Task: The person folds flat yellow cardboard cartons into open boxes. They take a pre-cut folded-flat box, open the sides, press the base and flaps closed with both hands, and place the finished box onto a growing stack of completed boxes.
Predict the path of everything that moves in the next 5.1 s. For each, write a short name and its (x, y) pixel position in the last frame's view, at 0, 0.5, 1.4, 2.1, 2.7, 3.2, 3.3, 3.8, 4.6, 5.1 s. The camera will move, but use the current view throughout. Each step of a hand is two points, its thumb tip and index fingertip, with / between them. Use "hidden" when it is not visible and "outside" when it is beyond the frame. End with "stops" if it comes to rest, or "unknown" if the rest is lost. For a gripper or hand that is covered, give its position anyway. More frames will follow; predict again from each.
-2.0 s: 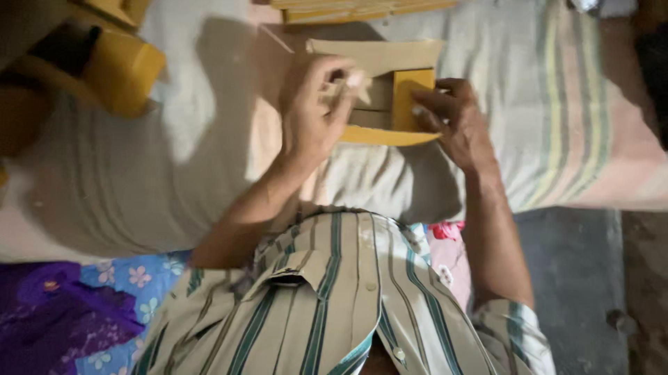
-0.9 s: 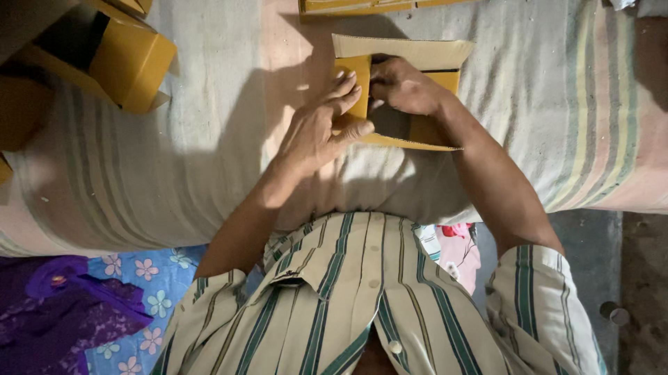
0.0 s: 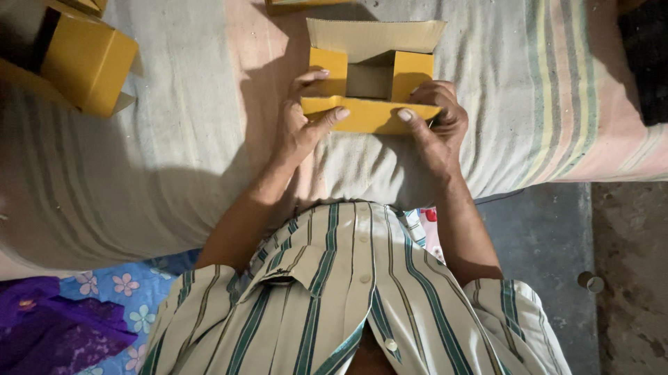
yellow cardboard box: (372, 83) (373, 86) (371, 86) (373, 87) (369, 87) (368, 101) (367, 104) (373, 108) (377, 112) (363, 115)
left hand: (343, 111)/(330, 89) (331, 104)/(327, 82) (353, 93)/(300, 45) (343, 77)/(304, 31) (339, 54)/(337, 44) (314, 79)/(339, 53) (311, 67)/(336, 53) (334, 95)/(320, 103) (370, 105)/(354, 61) (342, 84)/(333, 80)
right hand: (400, 115)/(409, 108) (405, 116)/(412, 108) (383, 96)/(436, 59) (408, 78)/(434, 35) (412, 59)/(413, 52) (456, 69)/(410, 58) (453, 66)/(408, 58) (413, 86)/(407, 54) (383, 94)/(400, 56) (344, 166)/(388, 95)

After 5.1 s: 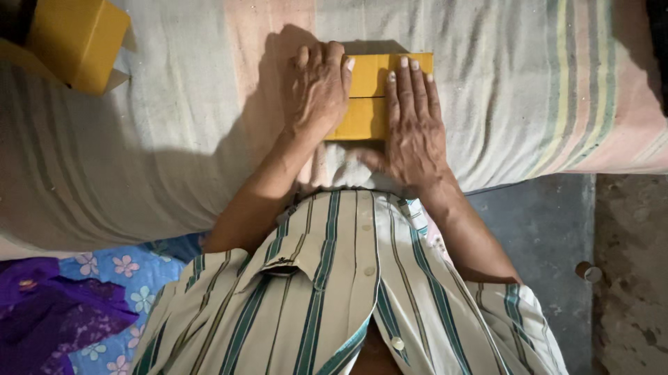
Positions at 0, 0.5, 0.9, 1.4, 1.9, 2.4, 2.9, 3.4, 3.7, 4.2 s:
yellow cardboard box: (369, 97) (369, 94) (372, 47) (374, 66) (362, 65) (370, 61) (373, 68) (374, 67) (371, 64) (381, 63)
left hand: (348, 63)/(338, 58) (342, 151)/(362, 53) (354, 110)/(369, 0) (318, 67)/(323, 21) (271, 46)/(258, 6) (416, 2)/(406, 2) (359, 1)/(345, 26) (374, 1)/(367, 13) outside/(359, 19) (367, 11)/(353, 19)
right hand: (349, 151)/(397, 75) (361, 144)/(394, 55) (379, 101)/outside (315, 77)/(333, 19) (314, 47)/(334, 0) (415, 20)/(428, 8) (420, 26)/(424, 20) (429, 30)/(430, 19) (427, 25)/(427, 18) (431, 22)/(436, 17)

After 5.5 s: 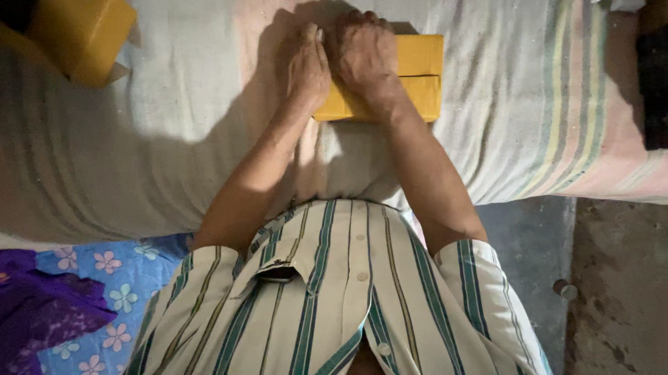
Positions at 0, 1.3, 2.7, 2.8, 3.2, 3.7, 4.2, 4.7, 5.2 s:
left hand: (320, 31)/(316, 17) (330, 24)/(325, 9) (405, 37)/(395, 28) (383, 52)/(382, 12) (345, 97)/(370, 52) (362, 125)/(363, 63) (324, 89)/(338, 52) (350, 122)/(342, 68) (362, 76)/(341, 31)
right hand: (337, 34)/(349, 32) (344, 40)/(356, 28) (419, 47)/(427, 33) (418, 49)/(433, 29) (345, 121)/(378, 55) (370, 119)/(401, 58) (394, 110)/(426, 63) (404, 120)/(424, 71) (377, 75)/(414, 36)

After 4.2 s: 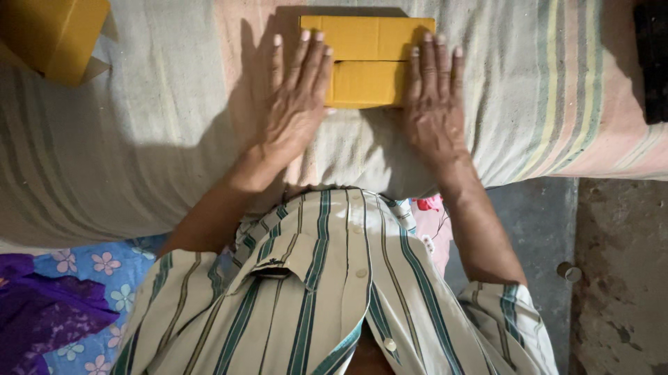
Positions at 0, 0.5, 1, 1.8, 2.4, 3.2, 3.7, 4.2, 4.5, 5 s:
left hand: (313, 78)/(325, 38) (341, 110)/(330, 55) (351, 62)/(327, 16) (354, 6)/outside (342, 16)/outside (353, 12)/outside (358, 4)/outside (352, 41)/outside (349, 33)/outside (328, 12)/(320, 14)
right hand: (385, 96)/(415, 44) (395, 105)/(414, 53) (366, 59)/(402, 17) (366, 16)/outside (388, 20)/outside (378, 18)/outside (374, 13)/outside (370, 43)/(398, 1) (396, 38)/(418, 1) (413, 11)/(422, 15)

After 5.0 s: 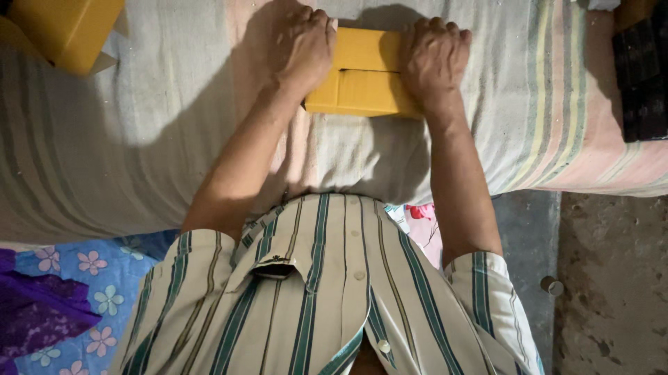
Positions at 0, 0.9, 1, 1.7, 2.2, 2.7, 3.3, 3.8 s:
left hand: (331, 25)/(324, 27) (354, 139)/(351, 62) (342, 126)/(345, 58) (337, 121)/(332, 63) (342, 58)/(302, 34) (339, 78)/(301, 12) (321, 126)/(311, 66) (288, 110)/(278, 60)
right hand: (412, 29)/(420, 33) (336, 127)/(368, 53) (341, 124)/(367, 50) (379, 117)/(407, 57) (398, 59)/(438, 49) (407, 86)/(443, 32) (365, 94)/(400, 45) (338, 51)/(363, 6)

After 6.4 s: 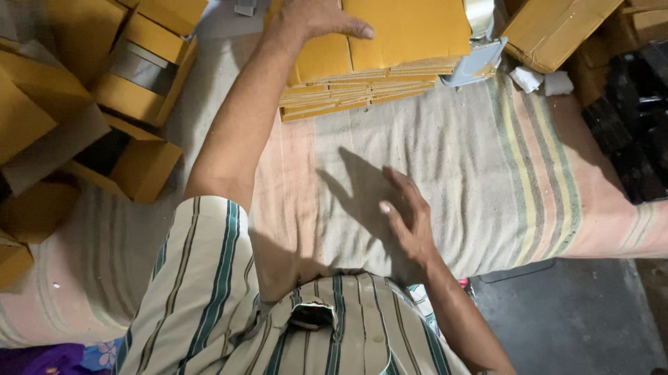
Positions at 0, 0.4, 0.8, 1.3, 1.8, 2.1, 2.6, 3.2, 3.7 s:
flat yellow cardboard carton: (378, 31) (387, 52) (405, 119) (400, 151) (399, 180) (392, 183) (389, 191) (390, 203) (386, 206)
left hand: (373, 38)/(350, 9) (389, 6)/outside (371, 113)/(356, 90) (348, 162)/(348, 149) (370, 189)/(356, 190) (350, 173)/(358, 170) (362, 194)/(376, 176) (380, 222)/(382, 202) (381, 222)/(376, 205)
right hand: (386, 211)/(389, 171) (394, 130)/(389, 110) (402, 168)/(393, 162) (381, 232)/(376, 244) (410, 208)/(420, 181) (416, 196)/(423, 182) (421, 188)/(419, 171) (411, 197)/(417, 187) (401, 205)/(409, 190)

